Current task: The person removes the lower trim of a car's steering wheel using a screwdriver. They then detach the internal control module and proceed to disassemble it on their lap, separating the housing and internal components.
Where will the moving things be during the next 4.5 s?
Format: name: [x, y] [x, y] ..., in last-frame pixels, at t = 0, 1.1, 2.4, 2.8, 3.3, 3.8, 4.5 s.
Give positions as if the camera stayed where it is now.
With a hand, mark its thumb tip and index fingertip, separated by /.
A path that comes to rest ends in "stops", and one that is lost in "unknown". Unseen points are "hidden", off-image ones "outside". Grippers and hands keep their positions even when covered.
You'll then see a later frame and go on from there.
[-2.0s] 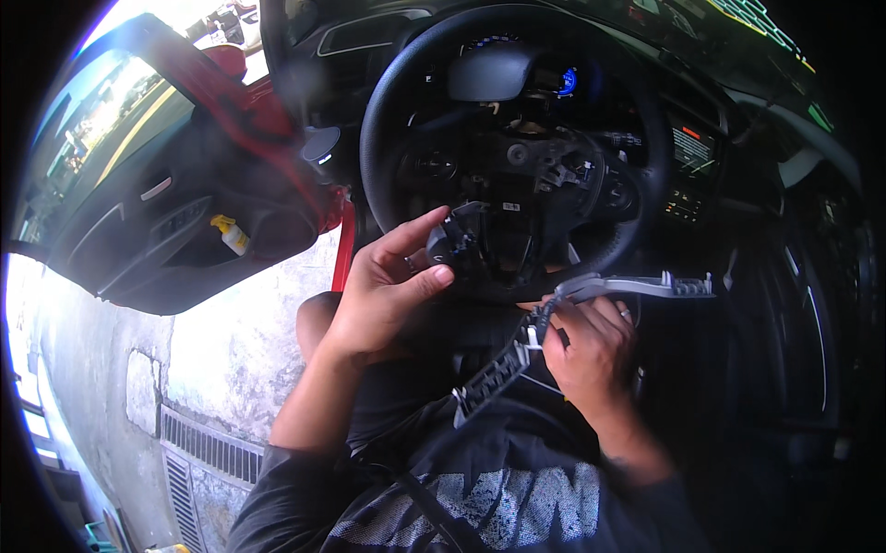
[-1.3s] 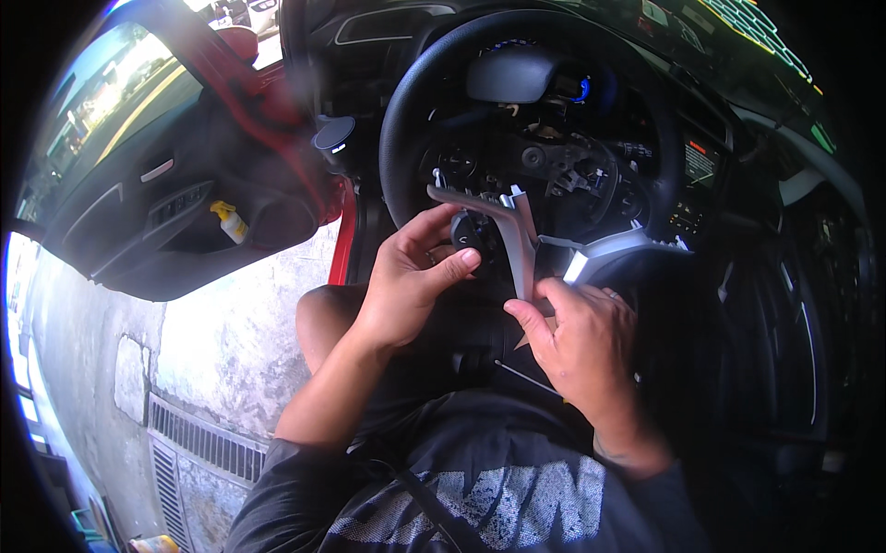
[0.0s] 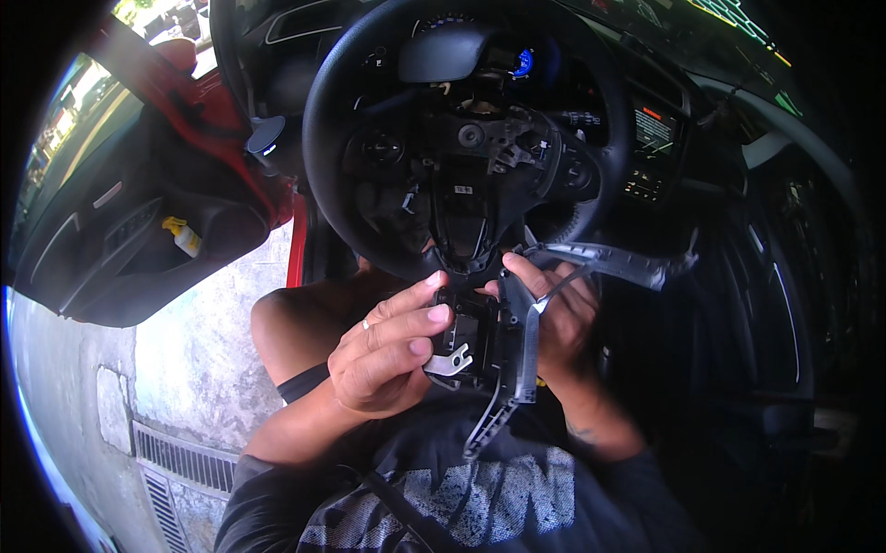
silver steering wheel trim: [537, 288] [521, 272] [523, 282] [538, 254] [555, 242] [557, 251] [564, 272]
black control switch module: [464, 339] [422, 292] [466, 336] [492, 314] [506, 308] [519, 323] [517, 363]
left hand: [443, 343]/[418, 341] [442, 333]/[398, 254] [442, 334]/[442, 335] [449, 309]/[478, 283] [459, 324]/[496, 293] [504, 368]/[517, 314] [504, 403]/[524, 311]
right hand: [499, 291]/[505, 261] [502, 292]/[513, 275] [517, 273]/[516, 253] [525, 271]/[515, 250] [526, 266]/[520, 243] [517, 263]/[530, 227] [522, 285]/[534, 248]

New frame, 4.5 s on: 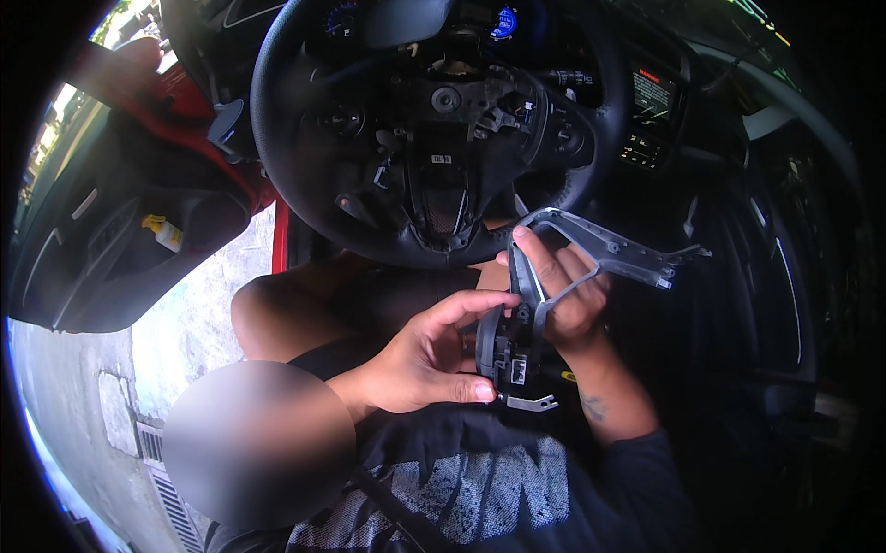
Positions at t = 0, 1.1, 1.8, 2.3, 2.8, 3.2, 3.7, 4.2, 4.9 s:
silver steering wheel trim: [556, 249] [548, 263] [495, 220] [445, 208] [445, 204] [465, 241] [460, 246] [468, 245] [471, 242]
black control switch module: [505, 353] [493, 370] [454, 330] [405, 330] [402, 335] [430, 350] [439, 344] [437, 348] [460, 353]
left hand: [492, 398]/[512, 293] [477, 414]/[516, 339] [445, 374]/[470, 304] [398, 370]/[424, 292] [395, 386]/[425, 299] [423, 394]/[443, 321] [443, 387]/[454, 326] [441, 386]/[455, 330] [467, 390]/[472, 330]
right hand: [510, 263]/[521, 222] [511, 279]/[516, 251] [561, 345]/[551, 312] [577, 353]/[577, 336] [536, 390]/[526, 375] [540, 373]/[532, 370] [531, 372]/[531, 369] [541, 318]/[552, 308] [498, 319]/[496, 314]

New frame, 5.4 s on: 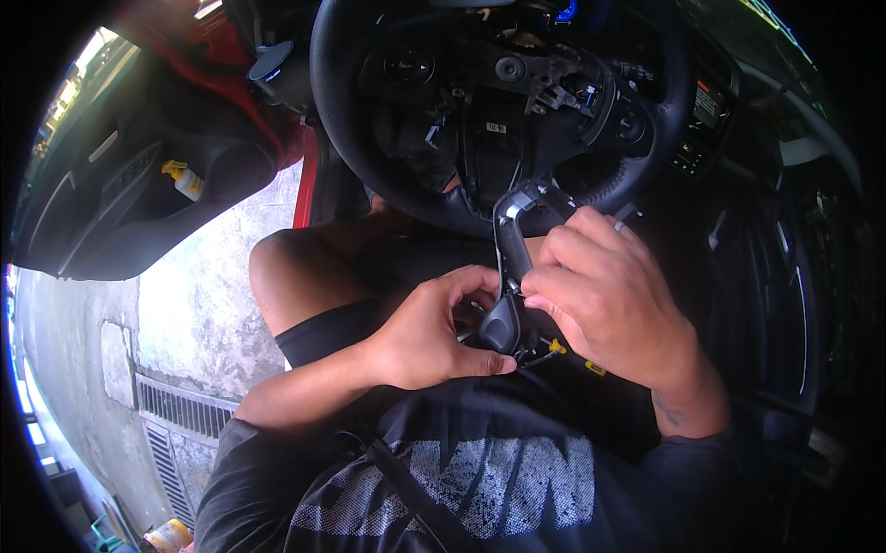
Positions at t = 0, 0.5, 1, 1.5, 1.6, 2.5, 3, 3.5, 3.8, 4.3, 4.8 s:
silver steering wheel trim: [523, 214] [535, 226] [540, 233] [531, 245] [533, 241] [556, 228] [530, 232] [529, 243] [523, 243] [520, 232] [488, 223]
black control switch module: [505, 329] [510, 338] [511, 343] [495, 356] [498, 353] [507, 351] [507, 340] [500, 341] [497, 332] [487, 324] [453, 324]
yellow and black screwdriver: [558, 347] [558, 347] [558, 347] [558, 347] [558, 347] [558, 347] [558, 347] [558, 347] [558, 347] [558, 347] [597, 342]
left hand: [507, 369]/[512, 299] [509, 378]/[515, 307] [507, 376]/[518, 305] [494, 385]/[506, 320] [496, 390]/[505, 325] [490, 404]/[524, 313] [509, 386]/[526, 309] [508, 384]/[521, 308] [522, 373]/[519, 314] [508, 359]/[503, 307] [479, 368]/[484, 297]
right hand: [542, 296]/[550, 294] [550, 315]/[557, 310] [546, 316]/[553, 310] [550, 321]/[582, 297] [592, 306]/[633, 282] [669, 344]/[679, 327] [530, 406]/[542, 349] [525, 390]/[534, 337] [521, 387]/[530, 334] [593, 389]/[597, 357] [631, 371]/[635, 343]

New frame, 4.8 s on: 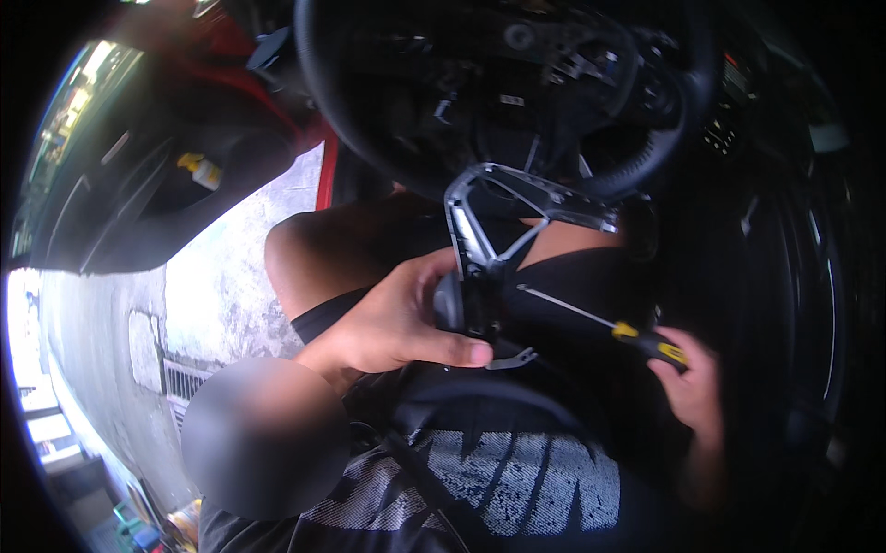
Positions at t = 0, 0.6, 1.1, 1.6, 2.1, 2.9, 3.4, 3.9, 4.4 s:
silver steering wheel trim: [501, 200] [521, 210] [528, 213] [529, 216] [535, 220] [526, 230] [532, 230] [529, 223] [523, 234]
black control switch module: [464, 311] [491, 319] [501, 317] [504, 317] [510, 320] [506, 327] [508, 325] [503, 323] [500, 336]
yellow and black screwdriver: [624, 332] [696, 430] [637, 442] [614, 444] [589, 460] [544, 477] [552, 483] [557, 483] [640, 409]
left hand: [489, 360]/[499, 281] [523, 370]/[525, 288] [534, 368]/[532, 286] [534, 366]/[531, 285] [536, 371]/[531, 287] [533, 373]/[523, 295] [532, 374]/[531, 291] [527, 376]/[527, 288] [523, 377]/[510, 296]
right hand: [659, 364]/[664, 333] [742, 511]/[818, 448] [716, 500]/[787, 463] [710, 500]/[773, 472] [701, 539]/outside outside/[746, 508] outside outside [700, 492]/[764, 432]

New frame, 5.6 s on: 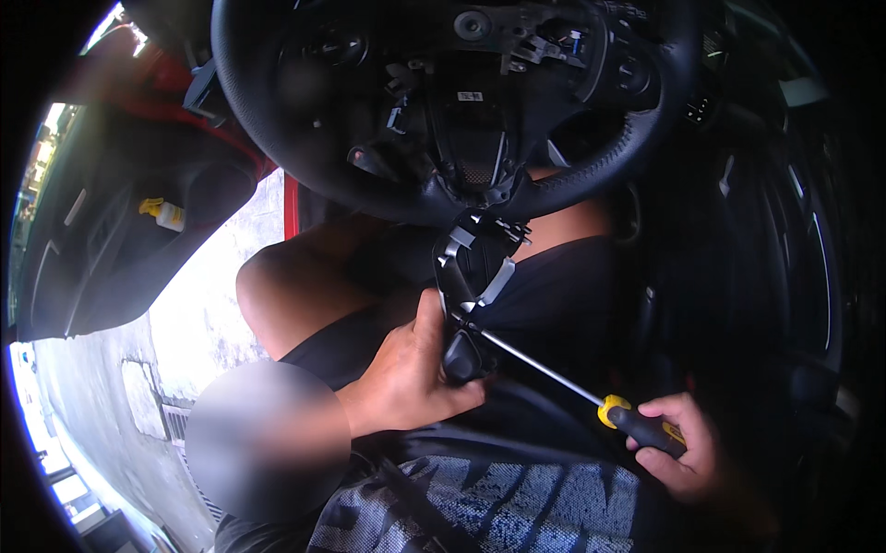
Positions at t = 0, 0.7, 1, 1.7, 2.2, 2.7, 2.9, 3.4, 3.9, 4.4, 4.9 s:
silver steering wheel trim: [475, 256] [479, 264] [482, 263] [489, 264] [492, 266] [498, 270] [483, 261] [500, 270] [499, 271] [501, 271] [488, 258]
left hand: [472, 378]/[452, 288] [477, 381]/[452, 302] [477, 383]/[451, 298] [484, 383]/[458, 310] [481, 381]/[465, 297] [482, 381]/[465, 303] [478, 376]/[458, 293] [486, 379]/[467, 299] [483, 386]/[467, 300] [484, 381]/[470, 303] [491, 376]/[465, 297]
right hand: [642, 454]/[645, 410] [638, 445]/[637, 409] [642, 437]/[621, 415] [633, 419]/[600, 409] [623, 432]/[626, 401] [628, 429]/[608, 421] [621, 443]/[620, 408] [626, 424]/[610, 402] [615, 443]/[621, 414] [626, 415]/[603, 408] [622, 430]/[626, 402]

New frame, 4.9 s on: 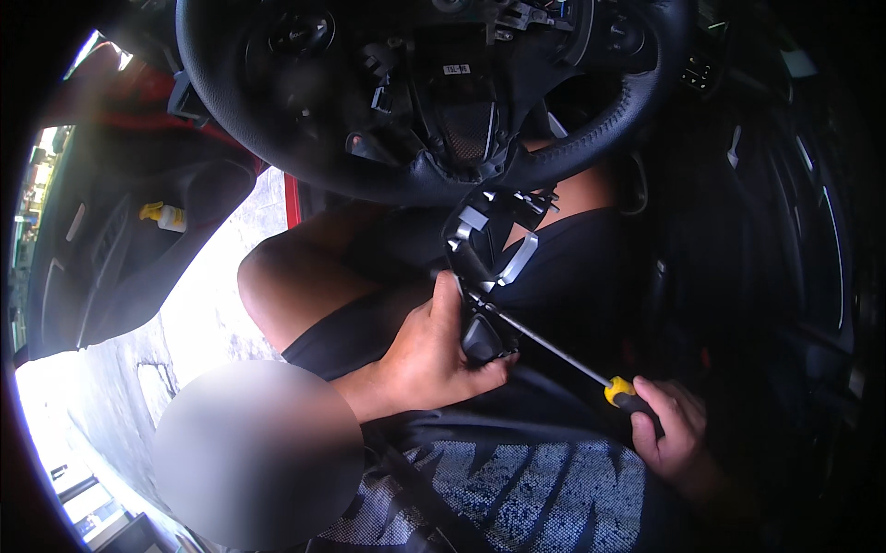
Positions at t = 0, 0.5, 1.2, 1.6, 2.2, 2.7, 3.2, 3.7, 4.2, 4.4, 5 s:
silver steering wheel trim: [489, 235] [505, 238] [506, 237] [512, 240] [516, 238] [545, 247] [539, 213] [516, 196] [493, 183] [481, 179] [502, 167]
black control switch module: [485, 337] [491, 335] [493, 335] [491, 334] [499, 334] [505, 344] [470, 330] [449, 312] [449, 287] [458, 289] [492, 299]
yellow and black screwdriver: [619, 391] [608, 400] [622, 394] [615, 398] [619, 396] [658, 386] [654, 388] [599, 326] [584, 322] [585, 323] [586, 344]
left hand: [497, 357]/[466, 276] [490, 349]/[475, 265] [494, 348]/[476, 263] [499, 350]/[480, 279] [502, 345]/[485, 256] [519, 380]/[534, 286] [475, 390]/[530, 250] [380, 325]/[518, 236] [384, 269]/[497, 239] [395, 288]/[501, 234] [427, 318]/[529, 230]
right hand: [633, 413]/[637, 383] [635, 391]/[606, 386] [640, 410]/[636, 382] [642, 406]/[624, 394] [636, 410]/[628, 379] [678, 393]/[647, 378] [666, 407]/[650, 383] [609, 356]/[608, 318] [596, 350]/[591, 310] [596, 351]/[588, 315] [532, 346]/[550, 312]

